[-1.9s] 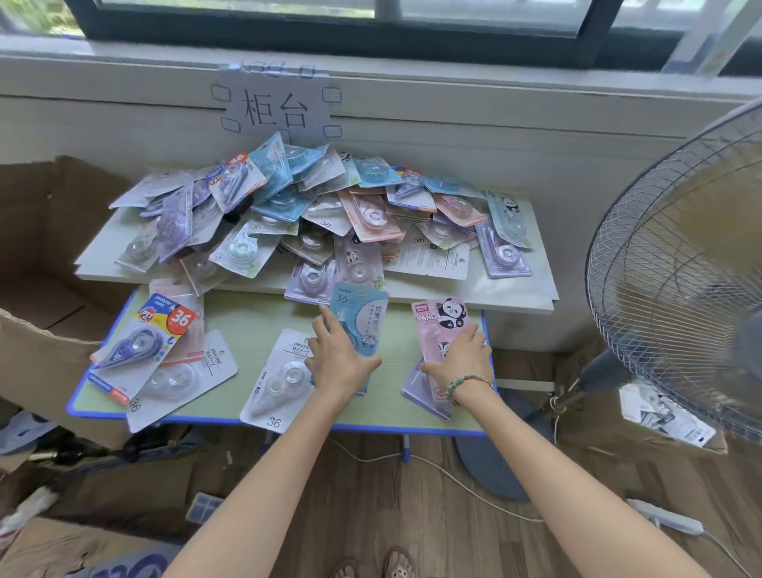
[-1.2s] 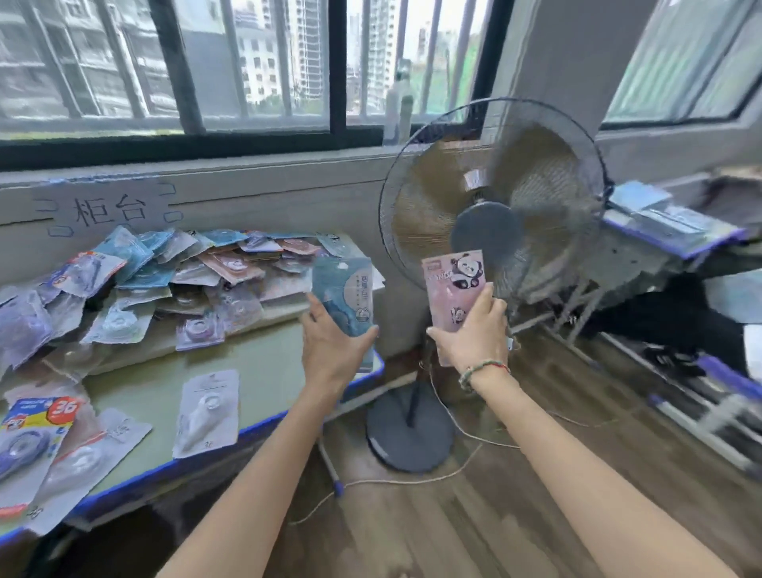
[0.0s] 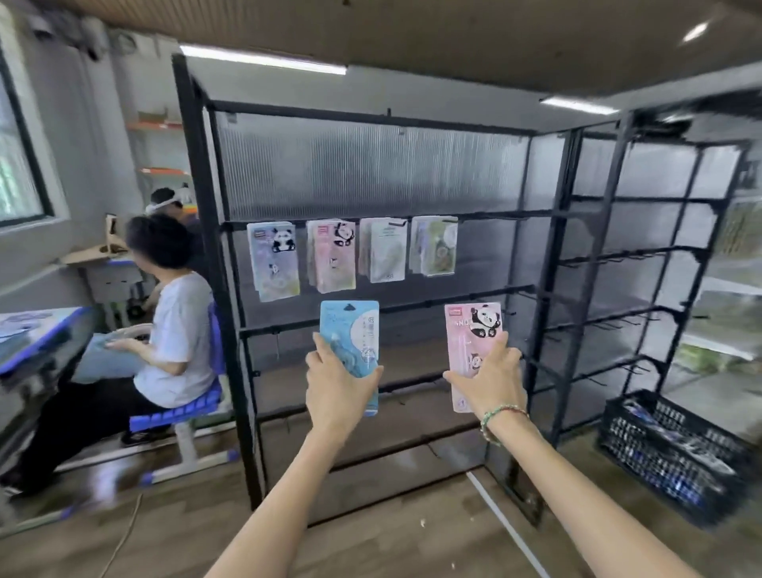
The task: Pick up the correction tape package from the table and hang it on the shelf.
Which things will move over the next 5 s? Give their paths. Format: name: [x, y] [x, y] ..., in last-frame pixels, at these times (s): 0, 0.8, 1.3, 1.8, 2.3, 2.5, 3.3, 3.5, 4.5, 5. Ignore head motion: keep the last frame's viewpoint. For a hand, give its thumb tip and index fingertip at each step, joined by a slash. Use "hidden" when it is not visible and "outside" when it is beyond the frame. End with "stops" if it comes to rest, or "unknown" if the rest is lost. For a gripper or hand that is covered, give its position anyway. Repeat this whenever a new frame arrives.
blue correction tape package: [351, 352] [399, 257] [400, 257] [393, 257] [390, 257] stops
pink panda correction tape package: [475, 352] [475, 264] [459, 251] [454, 253] [455, 255] [450, 253] [440, 248] stops
left hand: [379, 363]/[312, 331] [424, 266]/[375, 240] [424, 262]/[380, 238] [421, 263]/[378, 243] [418, 263]/[374, 244] [417, 263]/[375, 244] [411, 267]/[372, 247] [406, 281]/[375, 262] unknown
right hand: [446, 371]/[507, 330] [461, 275]/[498, 244] [454, 261]/[482, 231] [453, 262]/[478, 230] [452, 263]/[477, 233] [443, 263]/[472, 231] [442, 270]/[469, 242] [437, 284]/[447, 258] outside unknown

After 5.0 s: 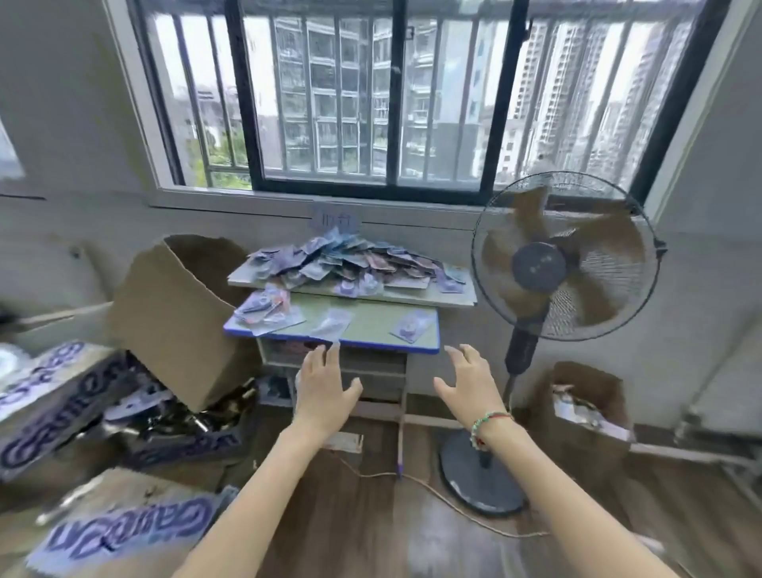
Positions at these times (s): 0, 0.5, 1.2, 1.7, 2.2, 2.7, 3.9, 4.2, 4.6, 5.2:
white correction tape package: [332, 324] [332, 324] [332, 316] [337, 329] [337, 336] [345, 306] outside hidden hidden hidden
purple correction tape package: [411, 328] [411, 328] [408, 319] [394, 329] [392, 331] [399, 309] outside hidden hidden hidden
left hand: [356, 373]/[331, 337] [327, 325]/[308, 306] [339, 315]/[327, 304] [341, 325]/[335, 319] [351, 346]/[338, 327] [359, 315]/[326, 292] outside/[735, 394] unknown
right hand: [434, 376]/[446, 345] [405, 332]/[416, 319] [397, 321]/[412, 320] [387, 328]/[398, 326] [376, 344]/[398, 328] [390, 325]/[419, 299] outside unknown

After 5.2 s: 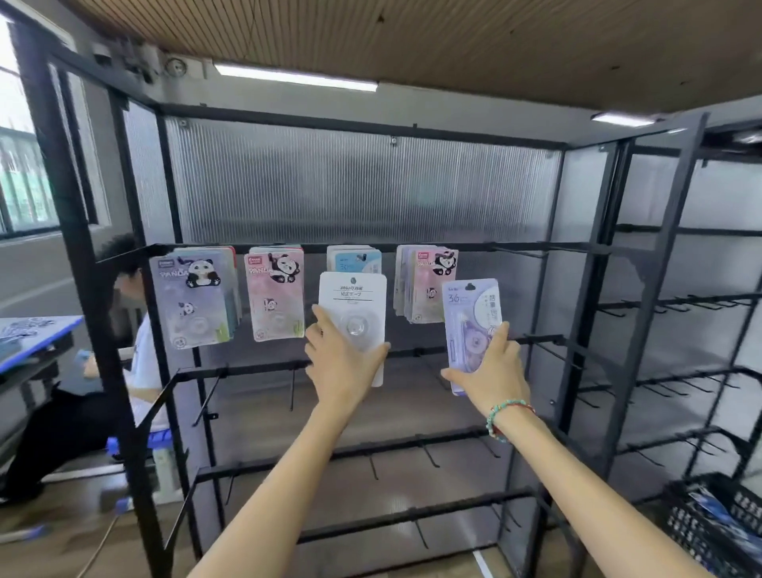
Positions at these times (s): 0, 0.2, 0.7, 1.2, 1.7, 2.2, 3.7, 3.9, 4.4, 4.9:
white correction tape package: [352, 327] [357, 305] [364, 295] [365, 297] [361, 291] [361, 289] hidden hidden hidden hidden
purple correction tape package: [473, 333] [463, 311] [454, 291] [450, 294] [440, 287] [437, 287] hidden hidden hidden hidden
left hand: [388, 343]/[316, 308] [390, 322]/[320, 288] [391, 311]/[324, 276] [392, 311]/[323, 281] [389, 305]/[324, 279] [384, 318]/[325, 289] unknown
right hand: [442, 368]/[507, 319] [437, 346]/[494, 299] [433, 325]/[479, 279] [427, 328]/[473, 283] [416, 319]/[463, 280] [425, 329]/[465, 292] unknown

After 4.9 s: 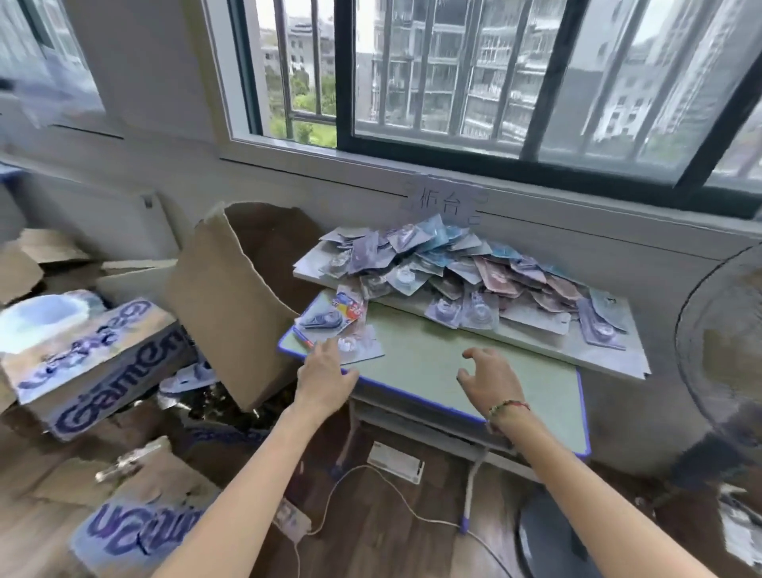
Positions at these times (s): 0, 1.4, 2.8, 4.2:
red and blue 36 correction tape package: [330, 317] [347, 331] [361, 343] [643, 366]
white correction tape package: [357, 346] [376, 351] [430, 387] outside
left hand: [351, 366]/[334, 337] [346, 336]/[327, 308] [368, 360]/[352, 321] [671, 406]/[626, 322]
right hand: [461, 368]/[465, 353] [382, 351]/[377, 335] [404, 397]/[438, 368] [754, 490]/outside

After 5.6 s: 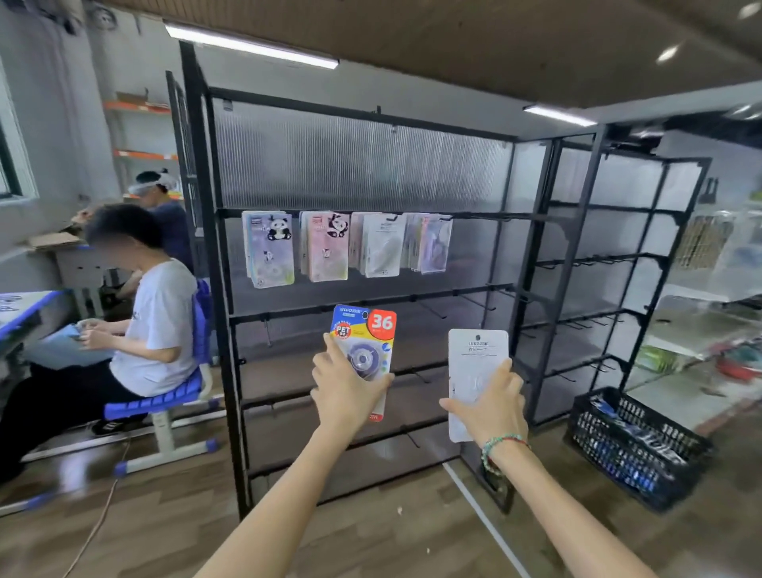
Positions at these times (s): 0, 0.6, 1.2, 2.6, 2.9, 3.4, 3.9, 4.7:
red and blue 36 correction tape package: [362, 359] [394, 276] [399, 244] [403, 243] [403, 243] hidden hidden hidden
white correction tape package: [477, 380] [470, 289] [457, 242] [446, 241] [446, 241] hidden hidden hidden
left hand: [392, 373]/[332, 338] [416, 284]/[366, 259] [414, 252]/[369, 230] [405, 265]/[372, 241] [372, 306]/[345, 283] [173, 526]/[89, 524] unknown
right hand: [441, 398]/[509, 357] [445, 306]/[485, 274] [440, 260]/[466, 228] [431, 268]/[446, 240] [403, 294]/[396, 274] [247, 426]/[218, 393] unknown

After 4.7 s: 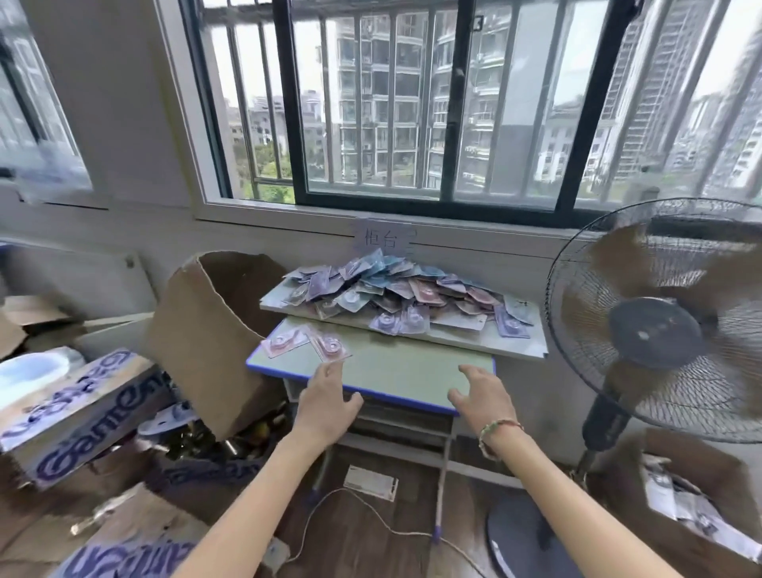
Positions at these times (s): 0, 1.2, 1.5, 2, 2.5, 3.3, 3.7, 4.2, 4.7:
red and blue 36 correction tape package: [354, 268] [354, 253] [354, 257] [348, 243] [327, 264] [331, 255] [373, 248] [443, 263] [594, 345]
blue correction tape package: [373, 262] [373, 262] [373, 262] [373, 262] [372, 261] [380, 255] [421, 255] [521, 288] outside
left hand: [357, 390]/[339, 357] [356, 263]/[334, 256] [360, 264]/[345, 260] [351, 251]/[340, 246] [333, 277]/[323, 274] [346, 265]/[321, 249] [386, 262]/[358, 238] [460, 282]/[433, 256] [626, 394]/[600, 329]
right hand: [451, 386]/[460, 361] [409, 273]/[413, 268] [406, 269]/[409, 261] [386, 259]/[390, 251] [363, 275]/[375, 258] [372, 271]/[396, 244] [406, 268]/[443, 247] [494, 295]/[556, 280] [707, 506]/outside

